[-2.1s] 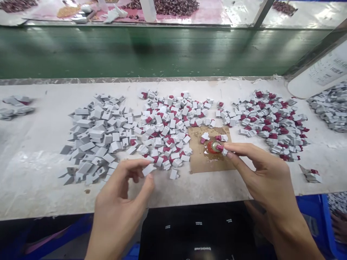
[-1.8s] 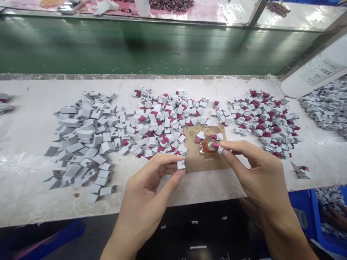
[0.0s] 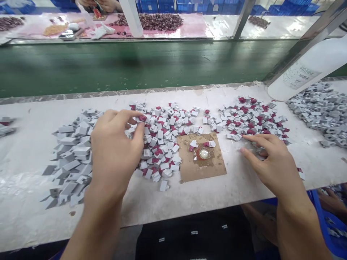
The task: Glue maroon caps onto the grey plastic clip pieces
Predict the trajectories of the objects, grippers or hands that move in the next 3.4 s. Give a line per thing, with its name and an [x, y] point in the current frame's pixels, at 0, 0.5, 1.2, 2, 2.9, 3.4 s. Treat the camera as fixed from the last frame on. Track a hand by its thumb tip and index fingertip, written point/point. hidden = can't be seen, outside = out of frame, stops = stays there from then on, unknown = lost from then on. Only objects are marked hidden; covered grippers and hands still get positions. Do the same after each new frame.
grey plastic clip piece: hidden hidden hidden hidden [133, 188] [158, 176]
grey piece with maroon cap: hidden hidden [234, 147] [229, 153] [210, 157] [214, 156]
left hand: [141, 120]/[142, 115] [134, 124]/[137, 116] [102, 172]/[96, 168] unknown
right hand: [241, 147]/[240, 136] [239, 140]/[235, 137] [239, 157]/[236, 157] [234, 155]/[231, 150] [216, 158]/[208, 154] [218, 157]/[212, 152]

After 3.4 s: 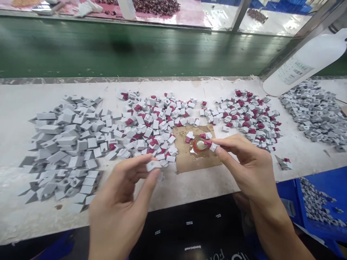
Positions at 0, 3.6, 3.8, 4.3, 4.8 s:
left hand: [157, 168]/[153, 157] outside outside outside outside

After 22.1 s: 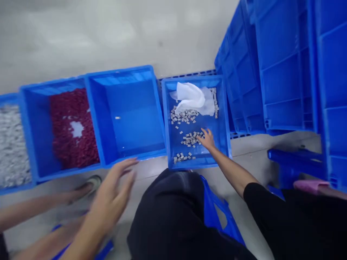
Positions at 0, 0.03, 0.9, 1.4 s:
handful of grey clip pieces: [191, 139] [191, 139] [194, 153] [189, 150]
right hand: [198, 135]/[202, 130] [196, 135]/[200, 130] [207, 150]/[212, 148] [188, 152]/[191, 151]

